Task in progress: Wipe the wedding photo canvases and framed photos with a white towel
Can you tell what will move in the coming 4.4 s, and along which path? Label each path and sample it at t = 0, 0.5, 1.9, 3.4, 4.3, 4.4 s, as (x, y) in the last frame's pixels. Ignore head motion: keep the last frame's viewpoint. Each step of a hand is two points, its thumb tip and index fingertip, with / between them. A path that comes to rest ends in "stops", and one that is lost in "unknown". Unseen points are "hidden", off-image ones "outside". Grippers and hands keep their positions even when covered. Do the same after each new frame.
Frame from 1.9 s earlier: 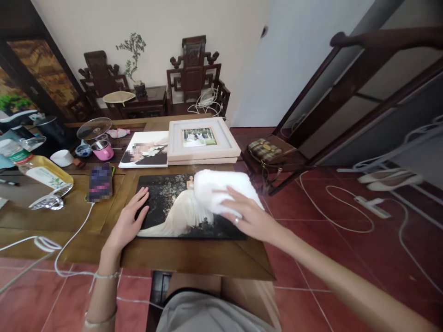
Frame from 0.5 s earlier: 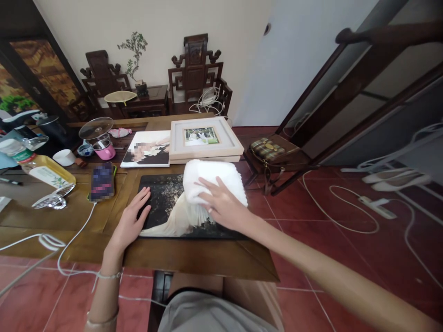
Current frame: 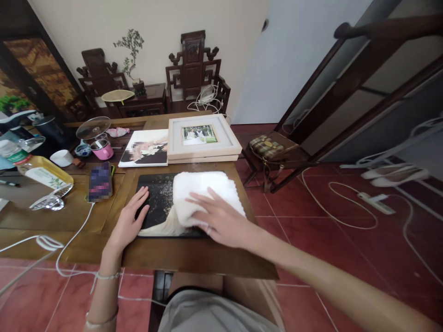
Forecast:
white towel: (206, 197) (209, 189) (195, 220) (190, 185) (184, 175) (185, 185)
right hand: (202, 230)/(191, 229) (203, 211)/(192, 210) (193, 254)/(181, 250) (185, 209)/(175, 205) (172, 193)/(168, 189) (175, 207)/(167, 203)

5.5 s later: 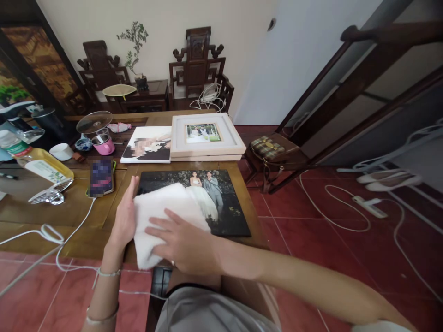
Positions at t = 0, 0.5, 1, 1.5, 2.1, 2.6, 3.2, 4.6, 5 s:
white towel: (168, 222) (189, 183) (165, 168) (220, 173) (221, 194) (223, 186) (228, 187) (226, 175) (233, 230)
left hand: (130, 200)/(133, 177) (147, 201)/(150, 186) stops
right hand: (165, 253)/(154, 252) (179, 198)/(172, 199) (149, 175)/(145, 177) (214, 183)/(208, 188) (223, 211)/(215, 213) (219, 206)/(212, 209) (226, 203)/(217, 203) (218, 190)/(211, 191) (237, 264)/(228, 268)

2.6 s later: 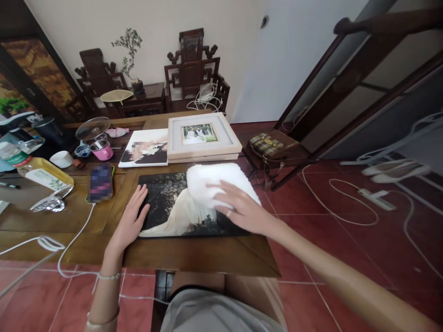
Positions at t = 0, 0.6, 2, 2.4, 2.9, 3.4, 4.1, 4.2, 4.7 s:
white towel: (219, 186) (224, 187) (222, 175) (231, 231) (211, 181) (214, 198) (205, 174) (203, 171) (201, 215)
right hand: (215, 206)/(209, 210) (222, 204)/(214, 203) (215, 190)/(208, 192) (235, 265)/(227, 269) (205, 199)/(196, 200) (208, 223)/(198, 225) (195, 188)/(190, 190) (193, 182)/(190, 185) (200, 246)/(189, 246)

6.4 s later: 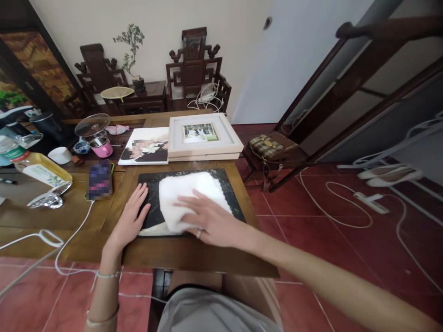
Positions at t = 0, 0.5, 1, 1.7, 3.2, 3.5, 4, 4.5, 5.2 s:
white towel: (193, 200) (191, 175) (185, 230) (189, 176) (169, 211) (183, 229) (170, 175) (194, 172) (228, 233)
right hand: (189, 227)/(179, 225) (180, 192)/(175, 189) (182, 268)/(170, 262) (177, 192)/(173, 189) (162, 240)/(153, 239) (192, 266)/(177, 267) (155, 182)/(151, 185) (185, 178)/(180, 181) (232, 268)/(224, 274)

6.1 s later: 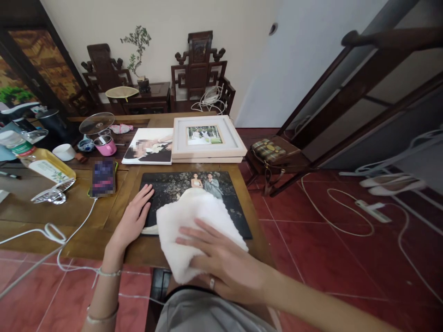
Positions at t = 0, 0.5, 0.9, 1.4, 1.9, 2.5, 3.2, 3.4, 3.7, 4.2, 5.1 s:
white towel: (197, 233) (196, 172) (185, 225) (196, 178) (178, 221) (237, 201) (245, 239) (247, 253) (236, 254) (235, 226) (234, 194)
dark wedding photo canvas with white back and stand: (194, 204) (194, 205) (193, 205) (193, 205) (193, 204) (192, 206) (238, 177) (255, 166) (215, 196) (183, 206) (189, 205)
left hand: (151, 203)/(157, 190) (151, 203)/(157, 190) (149, 203)/(156, 190) (150, 203)/(155, 189) (137, 198)/(139, 183) (132, 193)/(127, 180) (133, 213)/(124, 180) (165, 210)/(153, 195) (161, 204)/(160, 200) (137, 196)/(140, 195) (160, 198)/(146, 186)
right hand: (197, 271)/(184, 270) (184, 184)/(180, 185) (178, 262)/(169, 258) (181, 192)/(177, 189) (173, 256)/(164, 254) (224, 223)/(221, 223) unknown

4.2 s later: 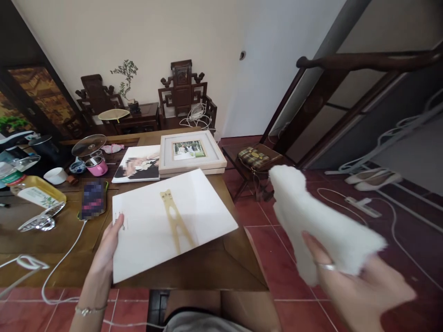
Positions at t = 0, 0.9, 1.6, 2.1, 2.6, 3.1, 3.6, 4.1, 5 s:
white towel: (218, 237) (218, 205) (213, 202) (217, 229) (206, 196) (215, 224) (211, 210) (203, 218) (184, 208)
left hand: (126, 215)/(130, 213) (148, 215)/(136, 204) (144, 225)/(141, 208) (141, 224)/(142, 207) stops

